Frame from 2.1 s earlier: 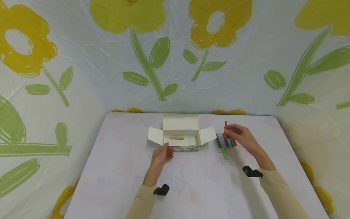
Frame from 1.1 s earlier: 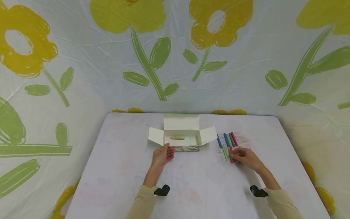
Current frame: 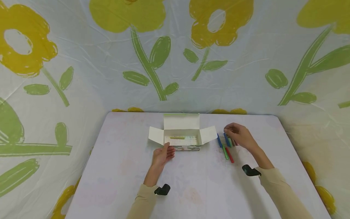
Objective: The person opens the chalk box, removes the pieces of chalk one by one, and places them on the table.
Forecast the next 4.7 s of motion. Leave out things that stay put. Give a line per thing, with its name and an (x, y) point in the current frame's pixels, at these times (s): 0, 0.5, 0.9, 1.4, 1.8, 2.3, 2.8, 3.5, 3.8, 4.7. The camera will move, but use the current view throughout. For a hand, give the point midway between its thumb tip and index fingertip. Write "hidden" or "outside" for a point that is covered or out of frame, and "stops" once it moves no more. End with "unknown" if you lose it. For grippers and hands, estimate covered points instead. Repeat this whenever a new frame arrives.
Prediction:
light blue chalk stick: hidden hidden hidden hidden hidden hidden hidden (183, 139) (188, 134) (218, 126)
right hand: (231, 130) (219, 122) (206, 123) (193, 132) (186, 140) (185, 144) (184, 146) (190, 140) (195, 136) (225, 128)

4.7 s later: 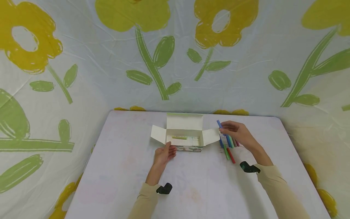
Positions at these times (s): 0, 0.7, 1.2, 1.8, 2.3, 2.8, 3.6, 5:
light blue chalk stick: (220, 127) (236, 142) (237, 153) (233, 155) stops
right hand: (227, 128) (243, 143) (243, 154) (241, 149) (236, 133) (223, 125) (198, 133) (190, 145)

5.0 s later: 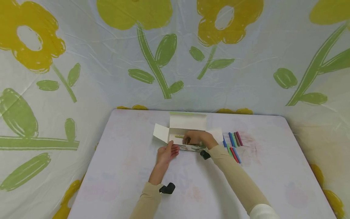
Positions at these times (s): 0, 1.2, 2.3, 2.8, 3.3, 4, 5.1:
pink chalk stick: hidden (194, 130) (226, 127) (239, 137) (243, 149) (240, 155) (239, 154)
right hand: (192, 145) (199, 133) (233, 129) (245, 138) (249, 150) (246, 153) (237, 128)

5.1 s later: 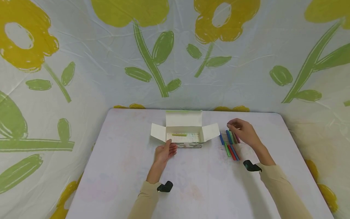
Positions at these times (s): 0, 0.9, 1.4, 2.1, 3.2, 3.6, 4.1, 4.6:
yellow chalk stick: (179, 135) (179, 135) (179, 135) (179, 135) (177, 137) (176, 138) (182, 135) (191, 131)
right hand: (234, 126) (211, 120) (197, 126) (186, 134) (185, 137) (184, 139) (187, 138) (194, 132)

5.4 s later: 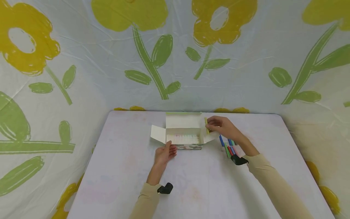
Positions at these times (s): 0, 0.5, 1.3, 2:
yellow chalk stick: (207, 125) (220, 125) (236, 139) (242, 153)
right hand: (212, 125) (226, 125) (243, 139) (247, 151)

